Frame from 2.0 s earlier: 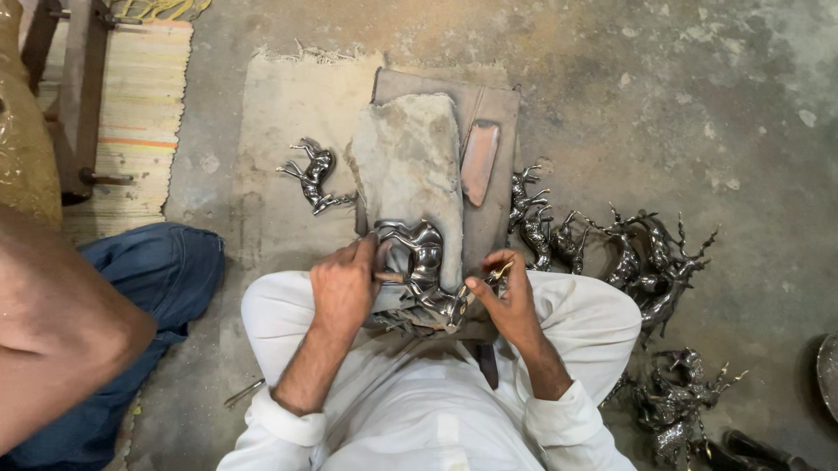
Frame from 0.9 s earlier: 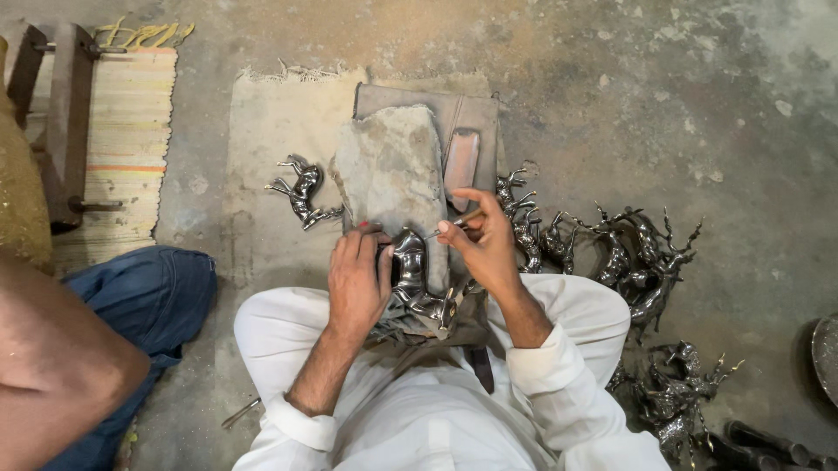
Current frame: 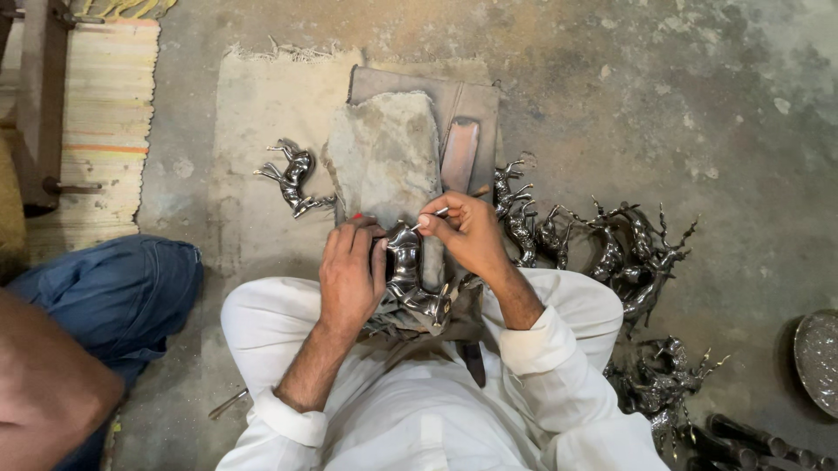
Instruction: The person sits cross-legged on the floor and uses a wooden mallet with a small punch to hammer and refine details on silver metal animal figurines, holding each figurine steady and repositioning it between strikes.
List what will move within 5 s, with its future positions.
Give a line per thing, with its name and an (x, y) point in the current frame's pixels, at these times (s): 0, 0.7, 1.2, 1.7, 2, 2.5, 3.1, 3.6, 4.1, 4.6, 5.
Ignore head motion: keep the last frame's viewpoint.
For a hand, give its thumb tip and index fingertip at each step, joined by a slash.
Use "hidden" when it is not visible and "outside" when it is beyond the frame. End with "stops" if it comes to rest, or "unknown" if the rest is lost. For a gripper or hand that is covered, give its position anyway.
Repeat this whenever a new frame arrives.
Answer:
silver deer figurine: (405, 268) (404, 268) (404, 268) (405, 268) (404, 267) (402, 270) (401, 270) (416, 297) stops
small wooden-handled punch: (446, 211) (449, 219) (451, 223) (453, 225) (461, 266) (463, 263) (464, 270) (449, 298) (325, 255) (422, 207) (429, 208)
dark wooden stick mallet: (473, 361) (473, 361) (473, 361) (473, 361) (473, 361) (473, 361) (473, 361) (473, 361) (473, 361) (503, 303) (554, 238)
left hand: (380, 242)/(380, 233) (380, 244)/(378, 233) (381, 243)/(377, 234) (382, 241)/(378, 232) (381, 240)/(379, 230) (383, 238)/(379, 227) (383, 237)/(379, 226) (409, 300)/(409, 277) (353, 281)/(340, 254) (428, 237)/(416, 217) (432, 235)/(416, 210)
right hand: (422, 221)/(423, 216) (424, 230)/(428, 230) (426, 236)/(428, 234) (429, 237)/(432, 234) (429, 267)/(432, 263) (431, 260)/(436, 260) (425, 272)/(427, 267) (436, 320)/(458, 258) (503, 286)/(505, 269) (507, 309)/(490, 296) (528, 253)/(545, 221)

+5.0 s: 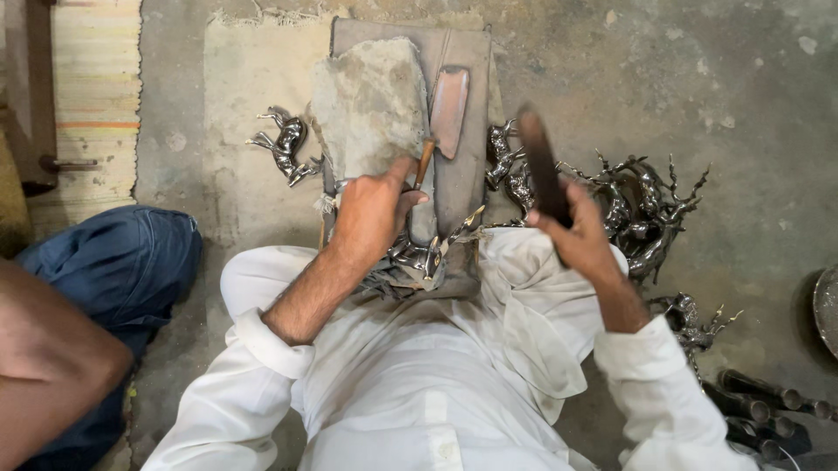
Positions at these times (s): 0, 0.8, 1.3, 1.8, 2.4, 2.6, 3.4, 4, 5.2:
small wooden-handled punch: (423, 167) (436, 182) (446, 182) (444, 187) (435, 183) (426, 180) (434, 198) (443, 206) (398, 202)
dark wooden stick mallet: (547, 183) (529, 166) (543, 182) (546, 184) (522, 177) (526, 163) (527, 183) (584, 174) (498, 164)
left hand: (427, 195)/(410, 170) (426, 204)/(419, 181) (431, 206)/(428, 185) (428, 213)/(427, 192) (424, 208)/(421, 183) (419, 207)/(410, 184) (418, 219)/(415, 203) (423, 224)/(428, 202) (404, 220)/(390, 210)
right hand: (529, 212)/(545, 178) (547, 192)/(552, 161) (539, 214)/(554, 192) (534, 222)/(548, 200) (532, 201)/(540, 172) (538, 185)/(542, 150) (550, 193)/(547, 156) (545, 207)/(562, 188) (527, 179)/(515, 146)

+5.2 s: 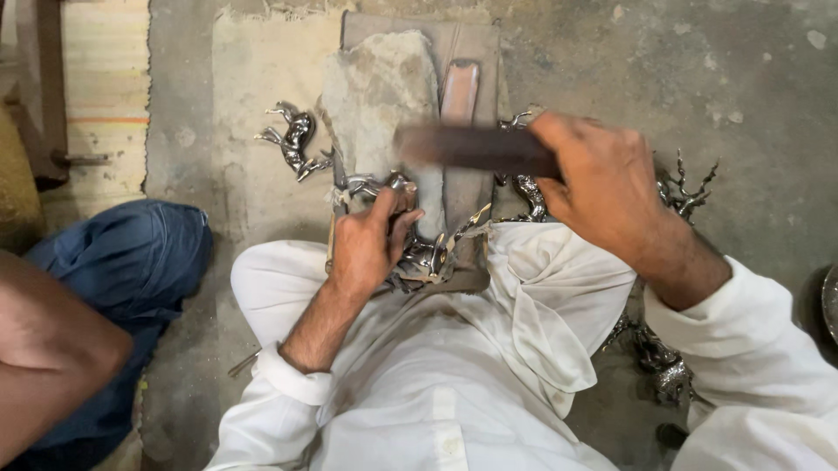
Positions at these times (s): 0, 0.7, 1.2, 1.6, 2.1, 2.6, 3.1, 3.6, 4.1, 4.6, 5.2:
small wooden-handled punch: (407, 196) (432, 203) (427, 203) (417, 179) (431, 182) (395, 190) (373, 212) (370, 231) (369, 179) (454, 201) (452, 206)
dark wooden stick mallet: (517, 152) (540, 176) (597, 170) (534, 197) (549, 172) (529, 105) (529, 133) (511, 141) (510, 162) (547, 217) (582, 219)
left hand: (413, 214)/(399, 204) (416, 221)/(422, 207) (411, 222)/(423, 197) (418, 206)/(411, 180) (425, 209)/(416, 188) (397, 211)/(396, 195) (403, 212)/(381, 208) (406, 216)/(385, 208) (398, 202)/(380, 187) (438, 224)/(444, 198) (421, 222)/(446, 202)
right hand: (538, 172)/(526, 139) (562, 196)/(560, 163) (569, 198)/(584, 171) (525, 234)/(538, 204) (560, 199)/(556, 158) (523, 138)/(528, 91) (497, 146)/(473, 126) (455, 157)/(437, 133) (514, 207)/(525, 173) (533, 246)/(545, 222) (550, 239)/(570, 214)

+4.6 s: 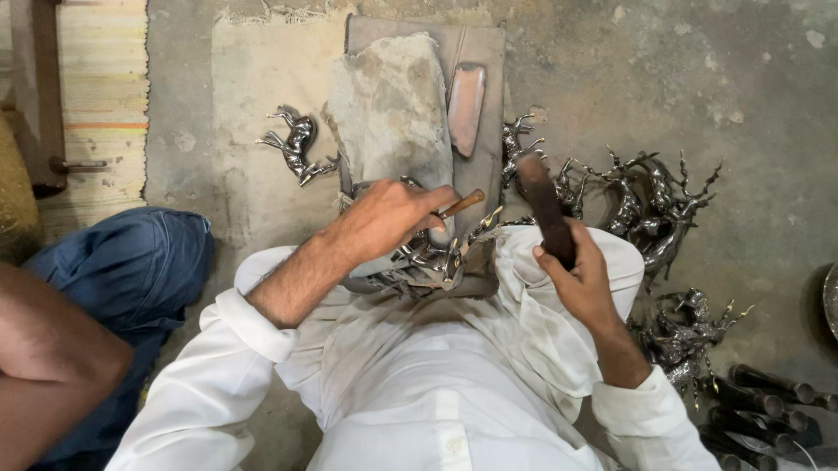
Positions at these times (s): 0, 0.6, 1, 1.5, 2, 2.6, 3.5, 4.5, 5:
small wooden-handled punch: (460, 205) (458, 211) (444, 214) (402, 216) (439, 210) (444, 199) (462, 233) (445, 201) (409, 189)
dark wooden stick mallet: (551, 220) (588, 222) (552, 211) (552, 185) (572, 194) (547, 221) (560, 257) (556, 210) (522, 134)
left hand: (444, 229)/(450, 202) (426, 227)/(451, 206) (411, 229)/(433, 212) (419, 228)/(404, 219) (434, 228)/(431, 208) (434, 225)/(438, 197) (431, 234)/(460, 223) (422, 220)/(440, 200) (410, 219)/(407, 200)
right hand: (537, 249)/(549, 225) (556, 242)/(576, 217) (565, 228)/(565, 187) (550, 187)/(528, 158) (551, 216)/(572, 176) (538, 239)/(559, 212) (553, 269)/(563, 238) (564, 230)/(564, 188) (541, 171)/(527, 125)

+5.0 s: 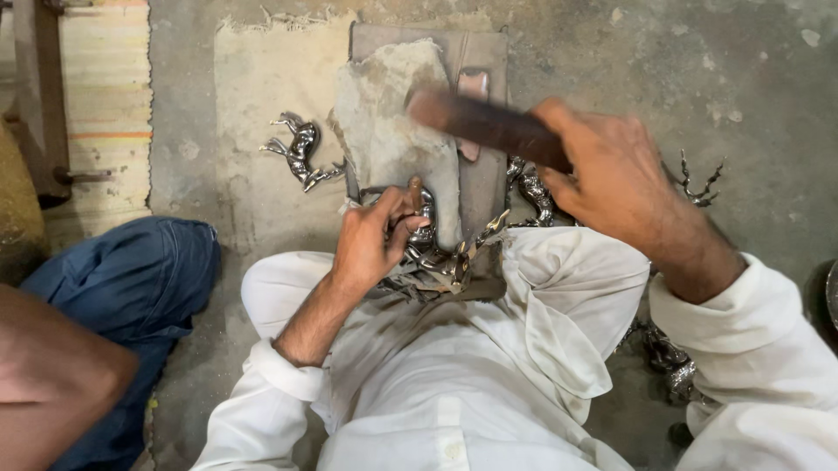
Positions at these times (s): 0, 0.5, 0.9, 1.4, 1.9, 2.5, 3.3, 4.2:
small wooden-handled punch: (414, 194) (429, 194) (440, 202) (443, 208) (446, 203) (443, 223) (430, 218) (388, 178)
dark wooden stick mallet: (526, 137) (542, 172) (591, 208) (633, 181) (583, 204) (582, 212) (572, 220) (515, 185)
left hand: (415, 223)/(412, 204) (426, 220)/(426, 193) (432, 227)/(434, 206) (421, 230)/(440, 207) (417, 225)/(449, 200) (406, 238)/(441, 218) (419, 232)/(424, 211) (414, 197)/(392, 191)
right hand: (546, 174)/(531, 128) (553, 193)/(545, 150) (585, 221)/(568, 183) (590, 194)/(619, 179) (583, 220)/(589, 182) (567, 223)/(573, 189) (572, 234)/(565, 195) (508, 213)/(510, 187)

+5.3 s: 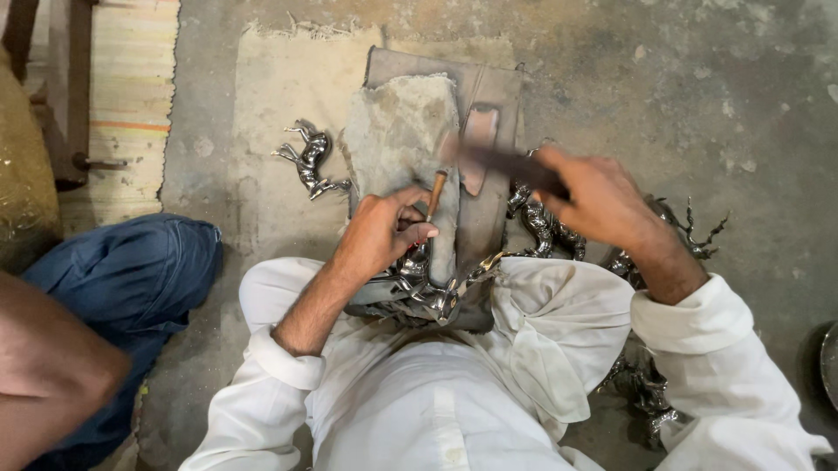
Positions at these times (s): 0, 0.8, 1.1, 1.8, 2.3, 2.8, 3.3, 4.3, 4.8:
small wooden-handled punch: (435, 199) (405, 206) (423, 203) (457, 216) (453, 216) (454, 213) (441, 204) (389, 223) (387, 234)
dark wooden stick mallet: (530, 171) (514, 149) (539, 159) (548, 214) (554, 260) (553, 209) (540, 180) (455, 130) (491, 152)
left hand: (433, 229)/(425, 199) (424, 231)/(407, 211) (433, 232)/(420, 206) (442, 245)/(454, 214) (441, 243)/(455, 212) (437, 242)/(449, 215) (433, 235)/(432, 206) (415, 242)/(391, 238) (416, 243)/(391, 244)
right hand: (539, 198)/(540, 162) (518, 162)/(481, 127) (534, 179)/(517, 146) (549, 237)/(560, 205) (554, 272)/(558, 242) (550, 235)/(562, 208) (538, 207)/(554, 181) (476, 156)/(454, 120) (480, 170)/(452, 146)

